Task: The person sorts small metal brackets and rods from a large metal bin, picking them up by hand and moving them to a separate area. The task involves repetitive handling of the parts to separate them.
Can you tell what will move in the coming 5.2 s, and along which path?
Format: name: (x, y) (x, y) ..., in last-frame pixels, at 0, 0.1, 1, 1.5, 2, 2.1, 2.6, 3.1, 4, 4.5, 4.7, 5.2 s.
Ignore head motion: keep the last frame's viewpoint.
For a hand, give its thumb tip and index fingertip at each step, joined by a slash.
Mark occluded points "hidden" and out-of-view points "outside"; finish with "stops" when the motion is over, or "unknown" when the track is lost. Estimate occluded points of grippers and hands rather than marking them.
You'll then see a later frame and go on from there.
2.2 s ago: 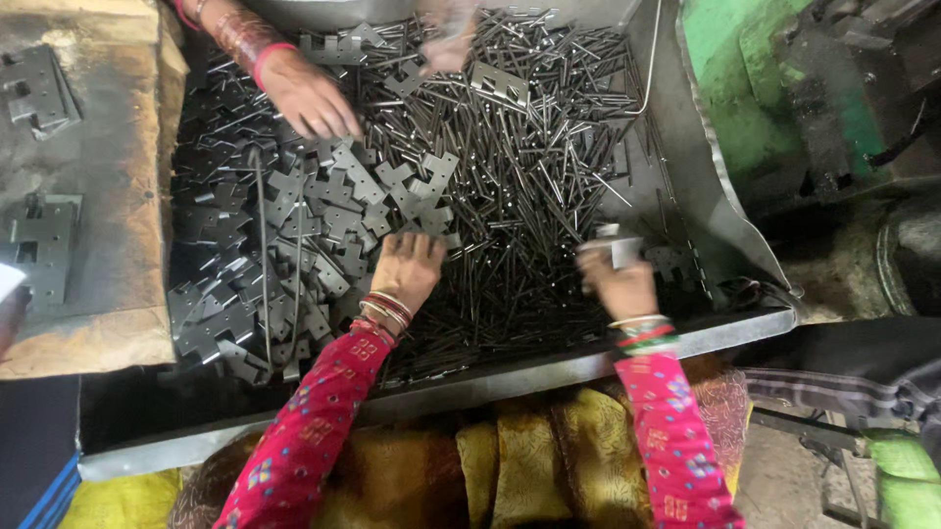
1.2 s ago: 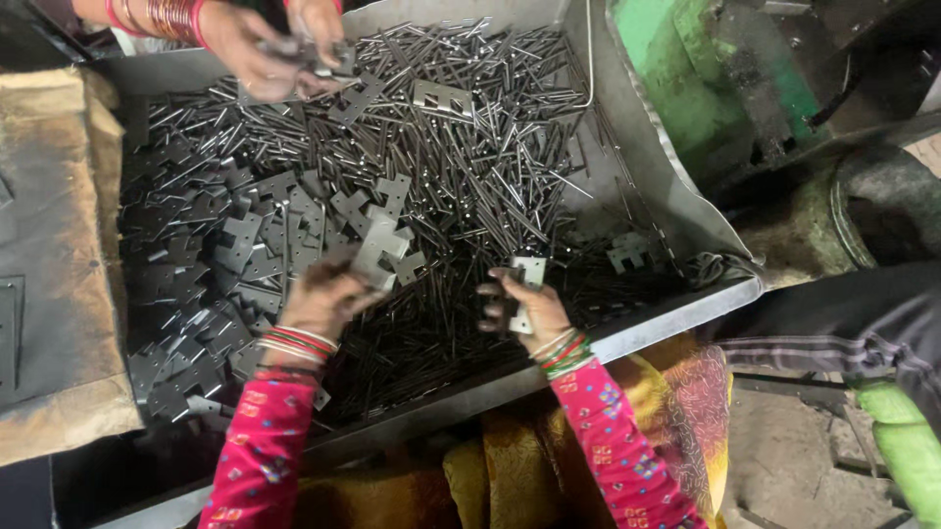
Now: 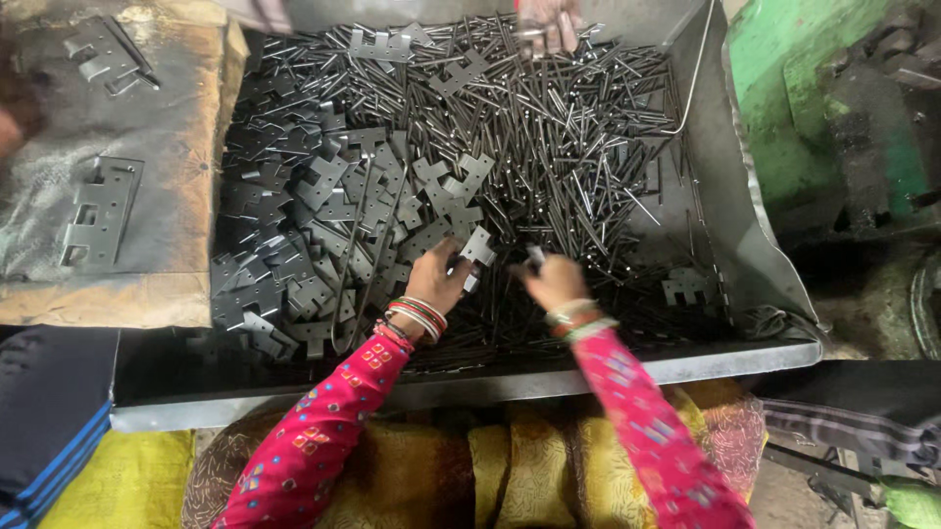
notched steel hinge plate: (476, 257) (477, 262) (510, 269) (510, 267) (193, 158) (116, 204) (97, 217) (97, 217) hidden hidden hidden hidden
notched steel hinge plate: (472, 254) (474, 259) (505, 267) (507, 271) (190, 164) (114, 208) (90, 219) (90, 219) hidden hidden hidden hidden
notched steel hinge plate: hidden hidden hidden hidden (619, 277) (626, 278) (583, 302) (630, 273) (590, 254) (501, 279) (435, 250) (48, 230)
notched steel hinge plate: hidden hidden hidden hidden hidden hidden hidden hidden (426, 251) (486, 285) (431, 252) (38, 234)
left hand: (467, 265)/(463, 253) (469, 262)/(462, 249) (496, 286)/(498, 265) (498, 292)/(497, 266) (199, 216)/(188, 196) (74, 223)/(81, 231) (351, 204)/(347, 200) (482, 253)/(482, 241) (419, 237)/(425, 235) (499, 304)/(497, 269) (440, 261)/(440, 230) (118, 216)/(72, 181)
right hand: (512, 270)/(533, 272) (500, 273)/(515, 268) (642, 256)/(647, 247) (636, 286)/(649, 276) (623, 287)/(632, 285) (631, 291)/(634, 286) (620, 303)/(610, 290) (612, 277)/(609, 268) (569, 259)/(570, 255) (524, 289)/(506, 277) (613, 293)/(633, 289) (657, 311)/(663, 295)

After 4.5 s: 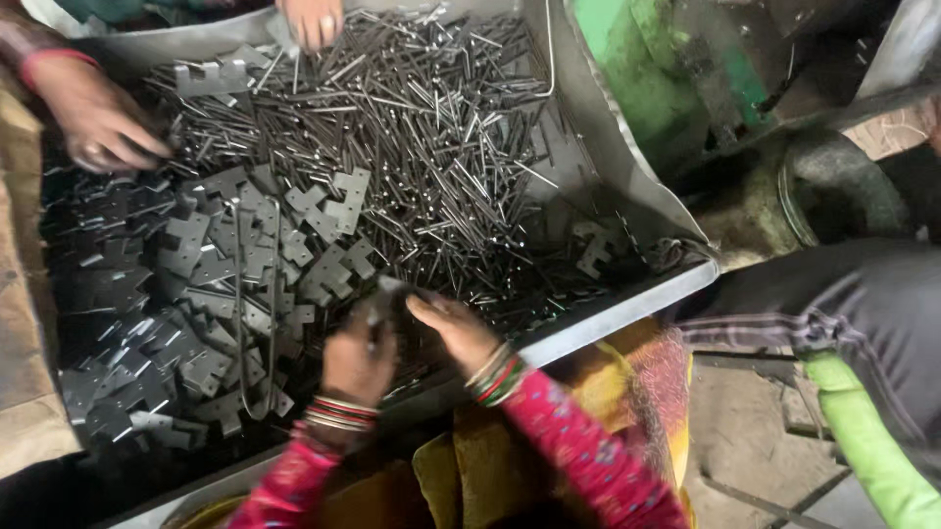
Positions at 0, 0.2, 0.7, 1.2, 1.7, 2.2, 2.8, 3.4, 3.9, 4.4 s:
notched steel hinge plate: (394, 295) (310, 286) outside outside hidden hidden hidden hidden hidden hidden
notched steel hinge plate: (379, 306) (305, 290) outside outside hidden hidden hidden hidden hidden hidden
notched steel hinge plate: hidden hidden hidden hidden hidden (410, 211) (330, 239) stops
notched steel hinge plate: hidden hidden hidden hidden hidden hidden (468, 268) (383, 299) stops
left hand: (393, 325)/(382, 289) (311, 301)/(301, 268) outside (299, 304)/(295, 289) (297, 299)/(299, 284) (313, 289)/(309, 279) (314, 289)/(309, 271) (319, 287)/(309, 271) stops
right hand: (414, 303)/(396, 293) (516, 275)/(534, 266) (569, 277)/(571, 259) (581, 275)/(577, 259) (583, 270)/(587, 254) (536, 254)/(542, 235) (542, 263)/(548, 247) (558, 296)/(561, 288) (531, 318)/(533, 309) (505, 277)/(502, 264)

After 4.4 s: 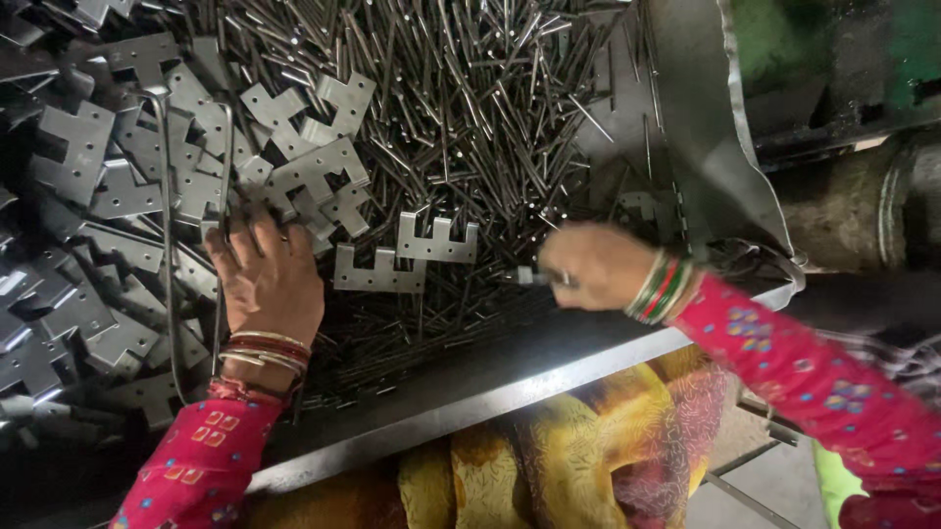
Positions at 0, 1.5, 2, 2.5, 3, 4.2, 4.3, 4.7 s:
notched steel hinge plate: (532, 276) (381, 119) stops
notched steel hinge plate: hidden (562, 321) (292, 282) (292, 282) (292, 282) hidden hidden hidden
notched steel hinge plate: hidden hidden hidden hidden hidden (459, 189) (388, 176) (366, 200)
left hand: (298, 256)/(282, 228) (291, 259)/(283, 236) (298, 262)/(279, 217) (301, 262)/(281, 213) (292, 248)/(291, 215) (292, 247)/(290, 214) (290, 247)/(287, 209) (283, 239)/(299, 204)
right hand: (550, 284)/(551, 265) (589, 265)/(587, 259) (544, 320)/(563, 304) (541, 308)/(548, 296) (523, 296)/(529, 291) (495, 224)/(506, 207) (494, 233)/(511, 227) (525, 267)/(539, 260)

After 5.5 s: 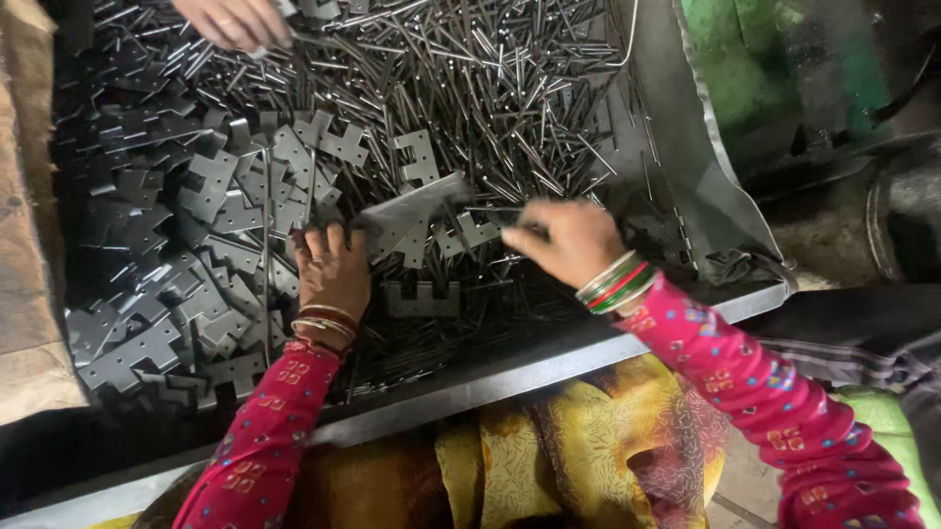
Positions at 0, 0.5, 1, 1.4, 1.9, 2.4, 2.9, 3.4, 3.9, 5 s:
notched steel hinge plate: (416, 203) (364, 213) (364, 213) (364, 213) (364, 213) (364, 213) (364, 213) (364, 213) hidden hidden
notched steel hinge plate: hidden hidden (504, 263) (504, 232) (490, 230) stops
notched steel hinge plate: hidden hidden hidden hidden hidden (663, 231) (653, 229) (591, 239) (625, 261) (509, 259)
notched steel hinge plate: hidden hidden hidden hidden hidden hidden hidden hidden (257, 254) (218, 264)
left hand: (352, 259)/(350, 232) (357, 256)/(353, 232) (363, 255)/(359, 227) (360, 258)/(356, 231) (360, 256)/(354, 230) (362, 251)/(354, 233) (363, 253)/(358, 234) (345, 258)/(348, 244) (305, 242)/(288, 244) (220, 190)/(241, 203)
right hand: (515, 240)/(534, 236) (523, 307)/(541, 289) (524, 276)/(536, 291) (539, 258)/(547, 270) (657, 223)/(673, 210) (654, 238)/(652, 211) (655, 248)/(655, 220) (603, 236)/(605, 222) (632, 255)/(603, 248) (509, 231)/(498, 227)

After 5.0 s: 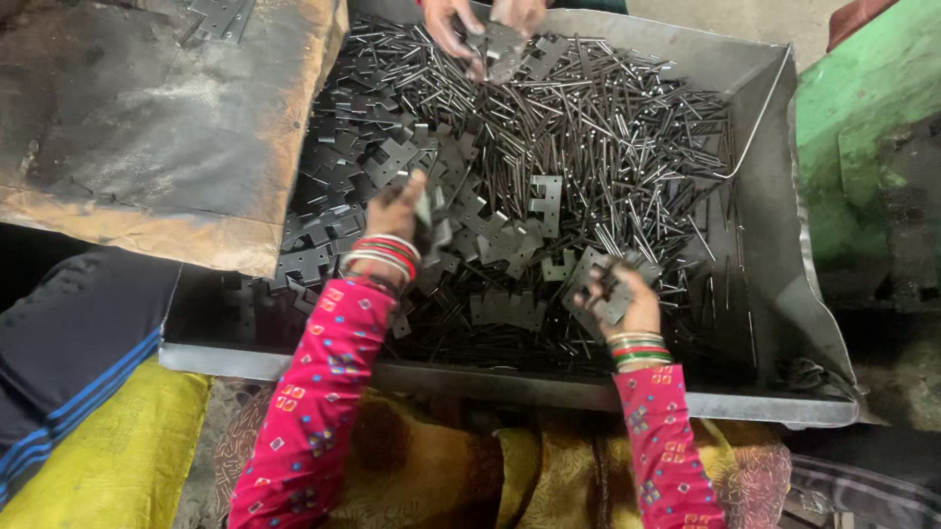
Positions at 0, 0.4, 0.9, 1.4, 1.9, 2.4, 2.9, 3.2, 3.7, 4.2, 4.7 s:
notched steel hinge plate: (507, 309) (507, 309) (507, 309) (507, 309) (507, 309) (507, 309) (507, 309) (507, 309) (503, 311) (594, 280) (469, 289)
notched steel hinge plate: (620, 287) (527, 286) (156, 116) (149, 144) (149, 144) (149, 144) (149, 144) (149, 144) hidden hidden hidden
notched steel hinge plate: (428, 213) (510, 271) (145, 121) (137, 144) (137, 144) (137, 144) (137, 144) (137, 144) hidden hidden hidden
notched steel hinge plate: hidden hidden (577, 311) (630, 303) (548, 283) (514, 256) (504, 276) (453, 226) (153, 141) (175, 152) (175, 152)
notched steel hinge plate: hidden hidden hidden hidden (379, 221) (409, 211) (491, 270) (447, 231) (145, 146) (166, 152) (166, 152)
notched steel hinge plate: hidden hidden hidden hidden hidden hidden hidden hidden hidden (394, 188) (454, 219)
left hand: (418, 172)/(416, 188) (502, 291)/(489, 247) (193, 113)/(188, 93) (393, 230)/(390, 233) (395, 258)/(382, 258) (416, 201)/(408, 183) (491, 300)/(487, 258) (443, 251)/(446, 218) (195, 140)/(171, 103) (405, 229)/(407, 221) (436, 193)/(429, 189)
right hand: (617, 271)/(607, 265) (547, 273)/(537, 268) (565, 319)/(586, 306) (663, 297)/(637, 285) (531, 283)/(532, 275) (507, 258)/(515, 254) (531, 269)/(508, 265) (528, 309)/(518, 293) (517, 322)/(519, 304) (602, 262)/(586, 260) (456, 301)/(465, 291)

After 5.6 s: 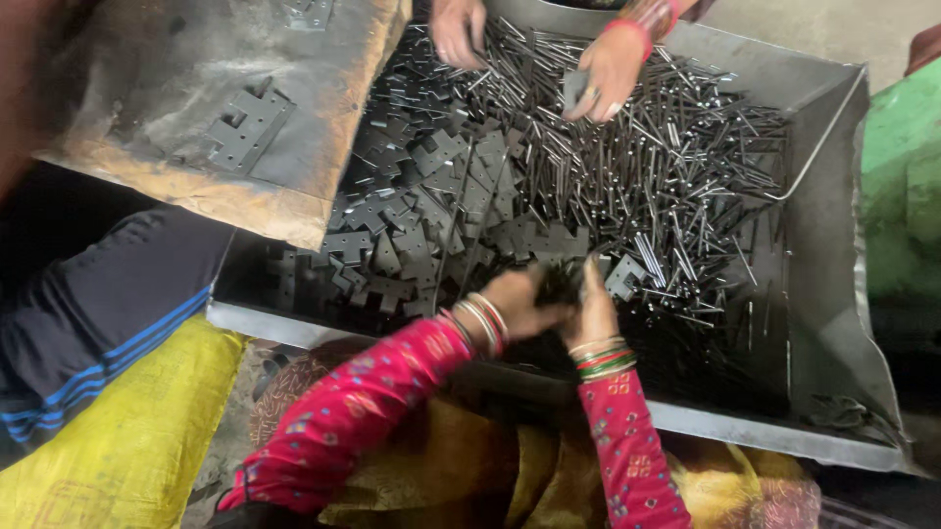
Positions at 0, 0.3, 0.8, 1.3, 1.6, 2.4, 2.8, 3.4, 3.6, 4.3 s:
notched steel hinge plate: (559, 282) (507, 238) (205, 89) (201, 118) (201, 118) hidden hidden hidden hidden hidden
notched steel hinge plate: (550, 282) (502, 239) (200, 93) (195, 118) (195, 118) hidden hidden hidden hidden hidden
notched steel hinge plate: hidden (545, 309) (605, 308) (624, 310) (561, 290) (577, 300) (542, 244) (261, 112) (269, 123) (269, 123)
notched steel hinge plate: hidden hidden hidden hidden hidden (520, 251) (537, 246) (254, 114) (261, 122) (261, 122)
notched steel hinge plate: hidden hidden hidden hidden hidden hidden (621, 296) (656, 288) (647, 293) (575, 273)
notched steel hinge plate: hidden hidden hidden hidden hidden hidden hidden hidden (452, 198) (473, 217)
left hand: (562, 314)/(545, 277) (511, 248)/(513, 222) (211, 122)/(202, 100) (444, 254)/(437, 260) (436, 259)/(432, 263) (515, 240)/(519, 239) (522, 265)/(531, 237) (311, 140)/(290, 96) (455, 219)/(452, 219) (496, 252)/(495, 210)
right hand: (586, 267)/(558, 271) (552, 311)/(559, 288) (616, 308)/(620, 305) (656, 299)/(640, 287) (543, 290)/(546, 290) (598, 276)/(583, 271) (603, 318)/(617, 313) (647, 282)/(659, 281) (699, 287)/(696, 285) (566, 297)/(581, 288)

